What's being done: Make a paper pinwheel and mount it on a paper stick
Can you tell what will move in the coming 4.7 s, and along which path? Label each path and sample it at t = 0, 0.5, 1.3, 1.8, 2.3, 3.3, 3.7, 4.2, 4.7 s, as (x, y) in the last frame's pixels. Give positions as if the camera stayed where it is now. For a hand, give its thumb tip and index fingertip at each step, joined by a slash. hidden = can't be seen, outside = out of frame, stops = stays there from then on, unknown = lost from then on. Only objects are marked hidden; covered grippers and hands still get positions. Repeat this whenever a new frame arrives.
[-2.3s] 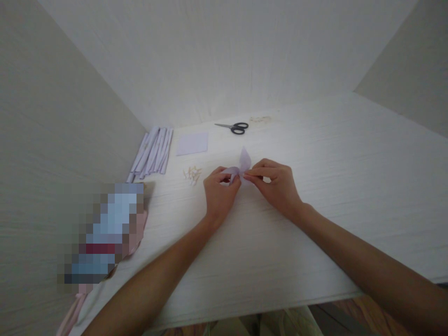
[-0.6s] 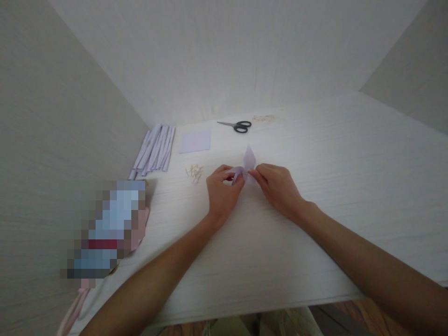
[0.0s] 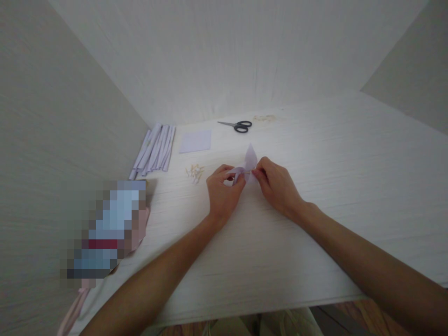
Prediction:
lavender paper pinwheel: (246, 168) (246, 168) (247, 168) (245, 168) (243, 168) (250, 174) (267, 198) (268, 206) (269, 208)
short cotton swab piece: (251, 172) (251, 172) (251, 172) (251, 174) (253, 174) (266, 228) stops
left hand: (242, 175)/(247, 178) (242, 175)/(247, 178) (242, 175)/(247, 179) (241, 175)/(245, 180) (241, 174)/(242, 180) (246, 178)/(243, 183) (261, 202)/(264, 202) (261, 207)/(262, 209) (264, 207)/(262, 209)
right hand: (255, 170)/(257, 176) (255, 170)/(258, 176) (255, 170)/(258, 176) (254, 173)/(257, 178) (254, 173)/(258, 181) (270, 155)/(269, 157) (281, 187)/(266, 182) (275, 199)/(269, 201) (269, 202)/(271, 204)

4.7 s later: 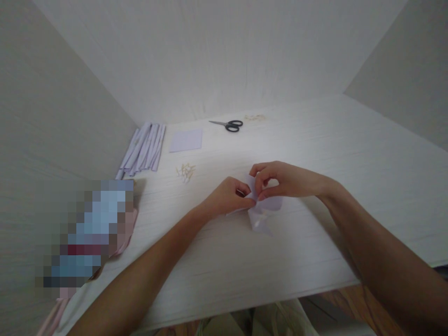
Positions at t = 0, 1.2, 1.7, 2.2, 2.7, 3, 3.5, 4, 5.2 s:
lavender paper pinwheel: (259, 203) (258, 203) (257, 203) (256, 201) (256, 202) (255, 202) (242, 170) (227, 163) (234, 165)
short cotton swab piece: (257, 223) (257, 223) (257, 223) (257, 223) (257, 223) (257, 223) (257, 223) (236, 182) (241, 169)
left hand: (255, 203)/(253, 206) (257, 201)/(257, 202) (257, 203)/(254, 203) (258, 201)/(256, 202) (259, 200)/(258, 201) (259, 200)/(257, 202) (237, 173)/(237, 173) (225, 167)/(224, 172) (231, 168)/(233, 169)
right hand: (259, 198)/(261, 200) (254, 198)/(258, 200) (253, 195)/(256, 198) (254, 194)/(258, 197) (254, 197)/(260, 199) (252, 198)/(257, 198) (261, 153)/(267, 165) (239, 186)/(247, 183) (248, 173)/(245, 175)

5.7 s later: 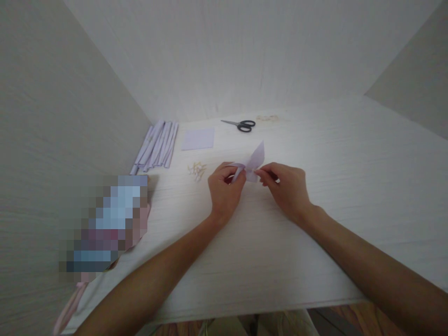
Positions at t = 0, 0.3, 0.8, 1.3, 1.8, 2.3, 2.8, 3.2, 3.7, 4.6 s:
right hand: (256, 171)/(258, 176) (256, 173)/(255, 176) (258, 174)/(256, 176) (258, 173)/(256, 176) (258, 172)/(256, 175) (262, 173)/(257, 179) (259, 174)/(258, 180) (256, 177)/(254, 181) (252, 179)/(256, 182) (258, 172)/(259, 175)

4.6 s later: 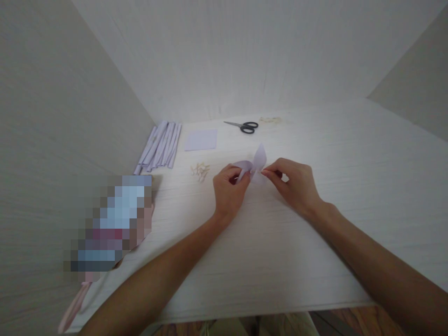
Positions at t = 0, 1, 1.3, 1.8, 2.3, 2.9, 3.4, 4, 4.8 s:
left hand: (250, 172)/(253, 175) (249, 171)/(253, 173) (251, 172)/(255, 172) (251, 171)/(256, 169) (252, 172)/(257, 171) (253, 172)/(258, 170) (253, 171)/(257, 169) (252, 172)/(262, 171) (251, 173)/(260, 172)

